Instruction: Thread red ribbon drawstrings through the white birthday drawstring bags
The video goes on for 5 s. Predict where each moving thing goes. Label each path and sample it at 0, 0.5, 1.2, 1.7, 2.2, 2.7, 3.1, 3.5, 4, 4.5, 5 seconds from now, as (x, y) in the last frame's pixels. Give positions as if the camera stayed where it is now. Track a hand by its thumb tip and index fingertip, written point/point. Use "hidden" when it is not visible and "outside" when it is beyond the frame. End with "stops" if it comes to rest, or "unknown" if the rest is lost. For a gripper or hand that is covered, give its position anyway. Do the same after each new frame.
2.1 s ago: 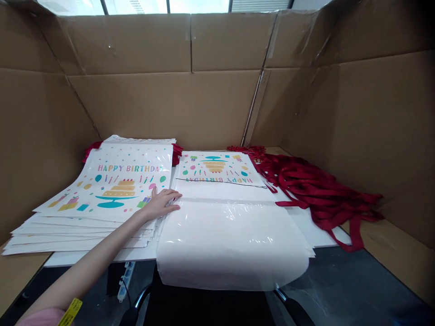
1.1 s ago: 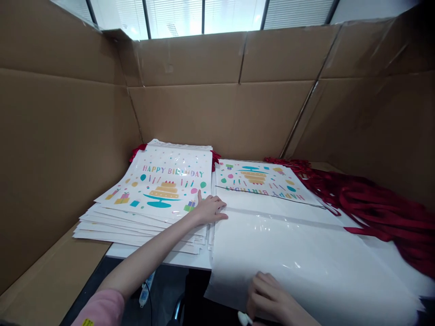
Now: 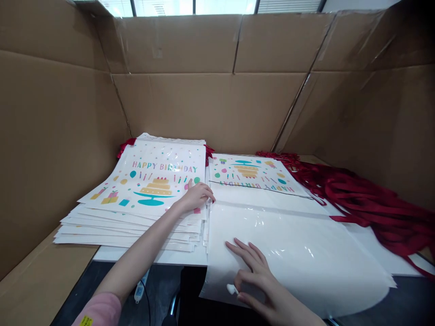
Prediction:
thin metal threading rod: (260, 188) (260, 188) (260, 188) (260, 188) (260, 188) (260, 188) (260, 188) (260, 188) (251, 180) stops
white birthday drawstring bag: (285, 254) (284, 253) (281, 253) (280, 250) (280, 250) (278, 250) (277, 246) stops
small white wad: (231, 289) (232, 291) (230, 288) (231, 287) (230, 286) (231, 285) (230, 273) stops
left hand: (205, 196)/(215, 202) (205, 199)/(215, 206) (202, 197)/(211, 203) (214, 204)/(215, 200) (214, 205)/(214, 200) (214, 203)/(214, 197) (215, 189)/(218, 186) (212, 178)/(214, 180) (212, 177)/(216, 178) (214, 176)/(217, 176) (215, 177)/(220, 176)

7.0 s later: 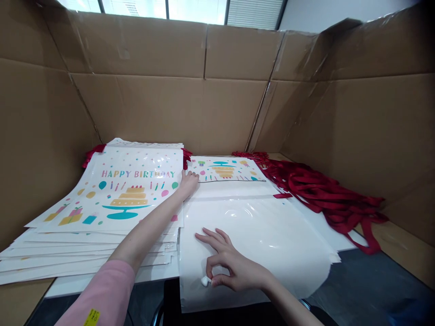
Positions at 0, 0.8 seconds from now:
left hand: (193, 180)/(197, 181) (180, 191)/(185, 191)

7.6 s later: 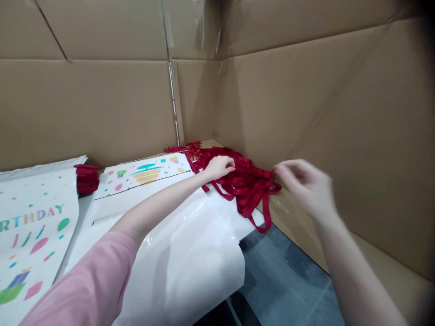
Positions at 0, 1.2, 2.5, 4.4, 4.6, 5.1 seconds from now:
thin metal threading rod: (141, 185) (141, 185) (141, 185) outside outside outside
red ribbon drawstring: hidden (169, 139) (127, 178) (163, 196) (148, 204) (145, 209)
left hand: (234, 168)/(234, 169) (126, 122)/(124, 124) (51, 207)/(46, 216) outside outside outside
right hand: (278, 170)/(275, 169) (255, 168)/(254, 168) (178, 161)/(195, 166) (110, 194)/(117, 194) (87, 203)/(98, 204) (83, 207)/(92, 195)

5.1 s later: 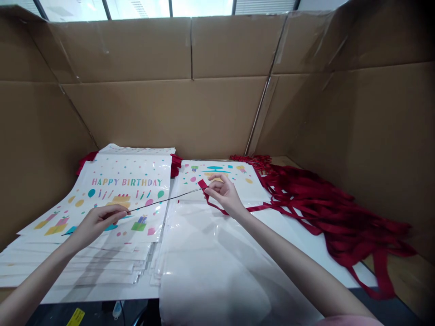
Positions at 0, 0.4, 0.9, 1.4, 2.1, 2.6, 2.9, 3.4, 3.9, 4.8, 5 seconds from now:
thin metal threading rod: (141, 207) (138, 210) (134, 214) (125, 214) (92, 226) (82, 218) (77, 214) (69, 207) (122, 187) (129, 187) (131, 186)
red ribbon drawstring: (255, 208) (255, 211) (247, 210) (246, 210) (242, 216) (184, 228) (148, 206) (142, 234) (146, 243) stops
right hand: (206, 189)/(207, 181) (201, 191)/(201, 196) (194, 194)/(194, 198) (188, 200)/(191, 204) (185, 196)/(175, 221) (217, 193)/(224, 200) (145, 155)/(152, 160) (172, 187)/(172, 191) (176, 196)/(177, 199) (180, 199)/(179, 203) (178, 198)/(179, 202)

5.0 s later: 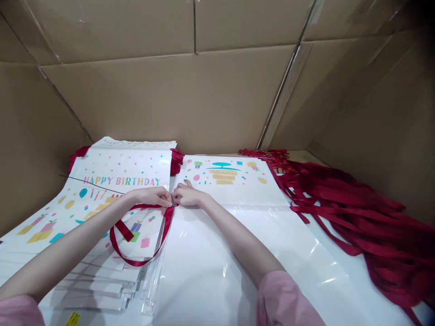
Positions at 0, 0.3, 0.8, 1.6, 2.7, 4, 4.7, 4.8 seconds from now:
thin metal threading rod: (116, 192) (117, 189) (116, 185) (126, 184) (136, 188) (154, 191) (166, 191) (169, 193)
red ribbon drawstring: (135, 264) (134, 263) (132, 264) (134, 263) (137, 264) (138, 263) (138, 239) (139, 238)
left hand: (174, 206)/(166, 211) (176, 205)/(168, 209) (178, 203)/(170, 208) (177, 200)/(173, 202) (169, 193)/(168, 198) (157, 192)/(154, 196) (116, 185)/(111, 174) (121, 187)/(118, 174)
right hand: (178, 201)/(178, 206) (177, 199)/(180, 204) (176, 198)/(177, 203) (176, 197)/(176, 203) (177, 193)/(179, 199) stops

